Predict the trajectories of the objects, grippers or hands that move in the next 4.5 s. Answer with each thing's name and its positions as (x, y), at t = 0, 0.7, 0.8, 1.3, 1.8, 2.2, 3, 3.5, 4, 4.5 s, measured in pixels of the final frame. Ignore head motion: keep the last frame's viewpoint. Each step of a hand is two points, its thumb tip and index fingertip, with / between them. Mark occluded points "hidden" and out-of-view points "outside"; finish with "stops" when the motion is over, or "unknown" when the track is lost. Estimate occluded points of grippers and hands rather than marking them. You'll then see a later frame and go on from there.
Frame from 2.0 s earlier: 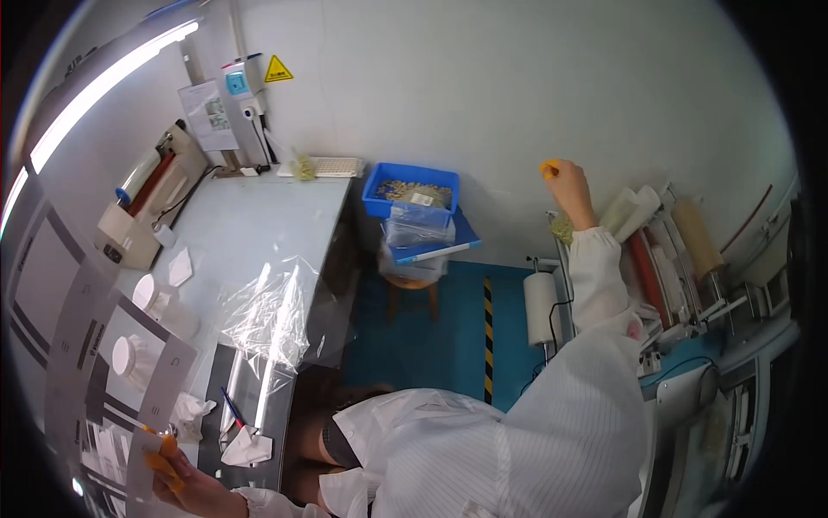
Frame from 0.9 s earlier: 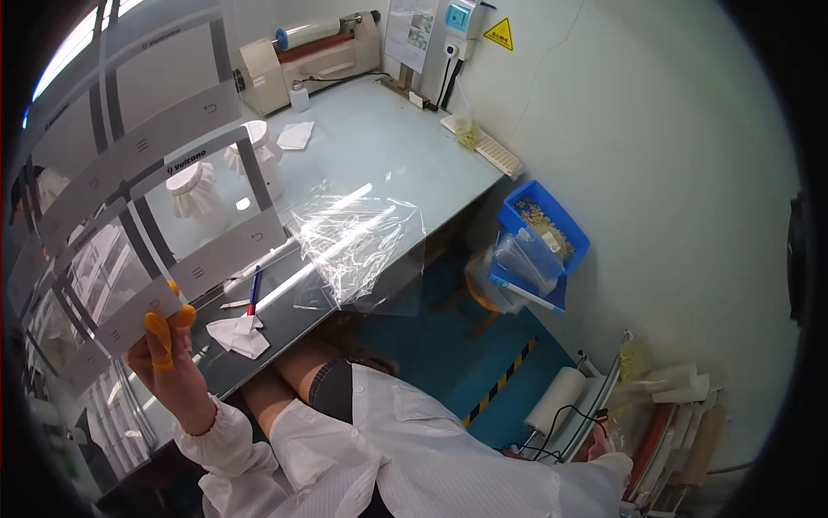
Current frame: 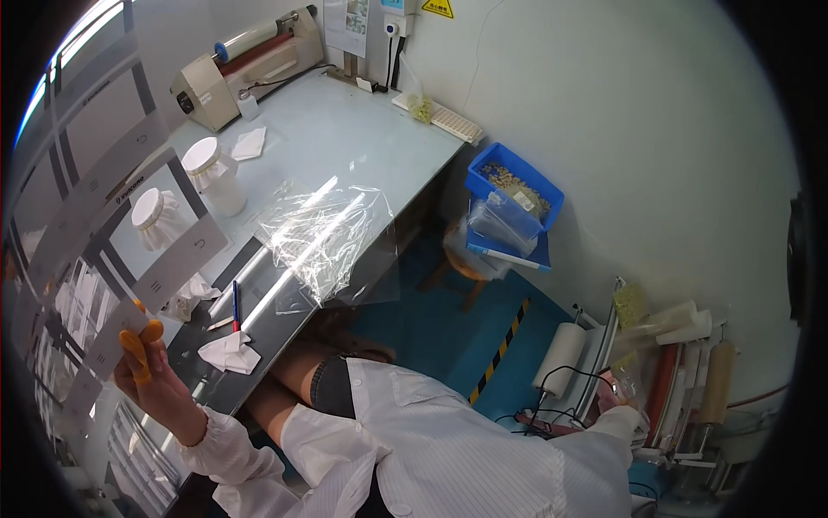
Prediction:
clear sheet with printed grey frames: (80, 227) (71, 231) (68, 234) (46, 326) (50, 357) (43, 348) hidden hidden hidden hidden
pink pouch with strap: (615, 390) (610, 293) (604, 258) (458, 142) (398, 147) (382, 148) (373, 149) stops
white wiping cloth: (229, 354) (229, 354) (229, 354) (229, 354) (229, 354) (229, 354) (229, 354) (229, 362) (173, 319) (176, 313)
left hand: (124, 356)/(130, 342) (120, 356)/(124, 345) (121, 361)/(124, 347) (118, 423)/(117, 410) (126, 443)/(121, 434) (114, 438)/(124, 434) (119, 479)/(115, 464) (121, 502)/(114, 491) (78, 460)/(78, 440) unknown
right hand: (631, 346)/(627, 349) (636, 289)/(632, 296) (623, 252)/(619, 261) (471, 123)/(480, 128) (407, 136)/(413, 132) (389, 143)/(396, 142) (231, 235)/(239, 232) (203, 356)/(203, 348) (159, 279)/(156, 285) (174, 300)/(173, 293)

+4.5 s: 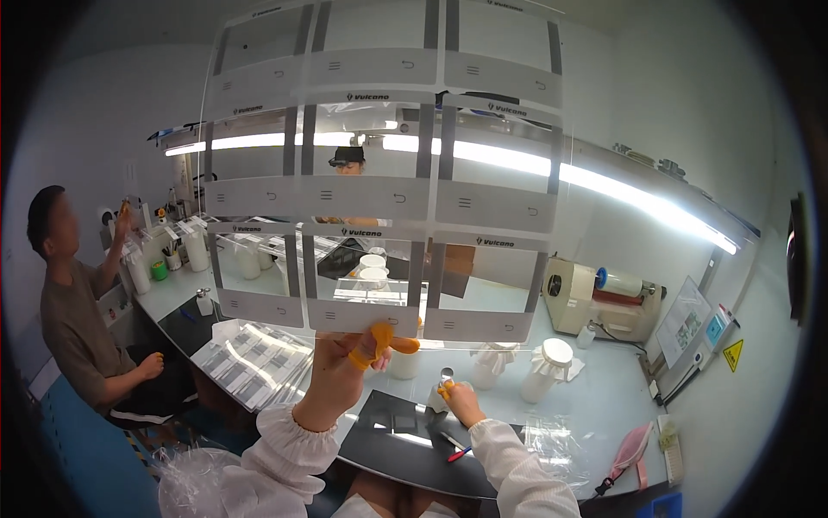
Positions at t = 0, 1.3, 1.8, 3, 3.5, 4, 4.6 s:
clear sheet with printed grey frames: (366, 168) (460, 207) (538, 215) (452, 251) (436, 275) (435, 284) (454, 299)
white wiping cloth: (439, 400) hidden (428, 412) (440, 497) (525, 476) (520, 481) (595, 349)
left hand: (368, 340)/(389, 331) (483, 400)/(493, 392) (511, 408)/(521, 394) (430, 411)/(441, 405) (415, 418)/(436, 409) (414, 427)/(433, 414) (419, 443)/(435, 429)
right hand: (444, 392)/(446, 387) (452, 449)/(448, 436) (474, 428)/(464, 392) outside/(445, 500) (523, 484)/(522, 475) (523, 482)/(517, 477) (576, 376)/(591, 339)

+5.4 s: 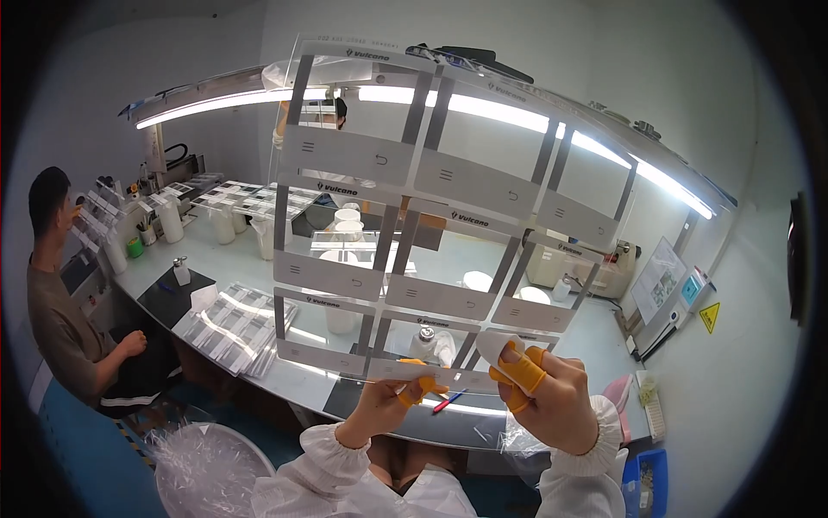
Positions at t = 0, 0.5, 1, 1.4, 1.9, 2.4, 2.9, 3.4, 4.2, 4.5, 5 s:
clear sheet with printed grey frames: (453, 253) (390, 281) (399, 289) (384, 296) (376, 290) (385, 305) (386, 297) (372, 308) (382, 312) (384, 310) (360, 305)
white wiping cloth: (494, 347) (632, 283) (582, 325) (607, 271) (584, 224) (591, 211) (610, 221) (591, 297) (610, 292) (582, 287) (609, 287)
left hand: (423, 386)/(418, 395) (382, 403)/(400, 390) (381, 404)/(397, 392) (377, 403)/(395, 391) (376, 397)/(380, 395) (383, 404)/(383, 410) (375, 398)/(373, 403) (367, 405)/(380, 390) (369, 416)/(383, 404) (370, 417)/(387, 407) (360, 415)/(374, 402)
right hand: (499, 384)/(498, 350) (638, 311)/(628, 294) (618, 294)/(572, 291) (620, 296)/(592, 278) (579, 271)/(585, 244) (574, 269)/(586, 245) (607, 246)/(612, 230) (626, 299)/(586, 287) (614, 316)/(585, 285) (613, 315)/(592, 284) (593, 321)/(607, 287)

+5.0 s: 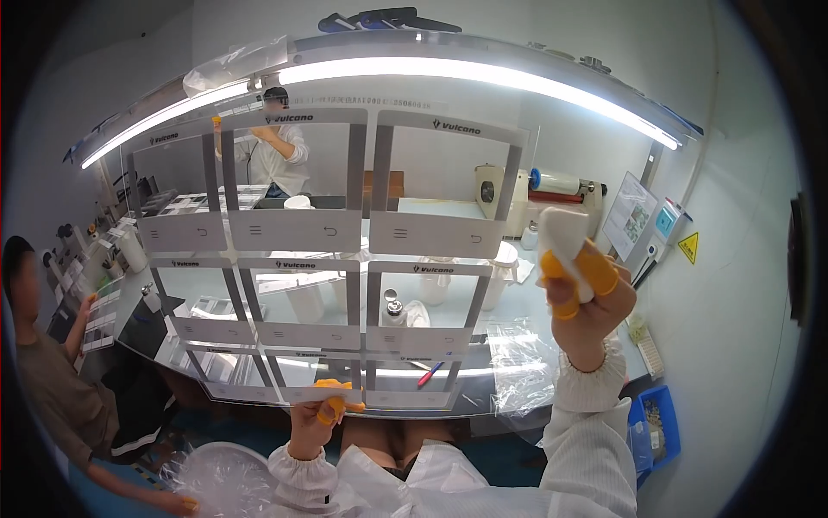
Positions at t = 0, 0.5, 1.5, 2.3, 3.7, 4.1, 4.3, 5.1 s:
clear sheet with printed grey frames: (304, 295) (278, 310) (331, 300) (548, 273) (516, 375) (522, 385) (528, 388) (519, 372)
white wiping cloth: (561, 233) (495, 210) (510, 282) (634, 279) (572, 287) (561, 296) (596, 275) (548, 303)
left hand: (327, 409)/(341, 392) (320, 413)/(322, 390) (338, 406)/(348, 391) (301, 332)/(347, 306) (359, 433)/(376, 407) (355, 431)/(375, 410) (357, 433)/(378, 413) (355, 437)/(371, 421)
right hand: (547, 277)/(559, 233) (497, 259)/(519, 262) (523, 271)/(514, 276) (674, 250)/(660, 258) (619, 299)/(590, 274) (603, 303)/(578, 276) (602, 300)/(578, 271) (558, 291)/(537, 264)

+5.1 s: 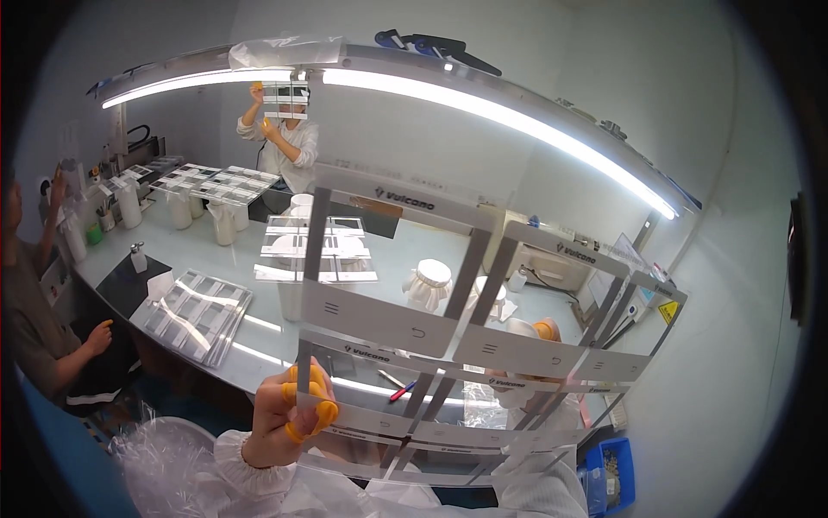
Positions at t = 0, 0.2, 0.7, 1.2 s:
clear sheet with printed grey frames: (485, 388) (484, 392) (506, 400) (522, 408)
white wiping cloth: (523, 333) (501, 392) (502, 340) (527, 295)
left hand: (315, 421)/(332, 411) (331, 430)/(345, 419) (377, 436)/(381, 424) (369, 432)/(378, 426)
right hand: (534, 324)/(518, 295) (505, 319)/(486, 291) (511, 333)/(501, 311) (543, 332)/(527, 317)

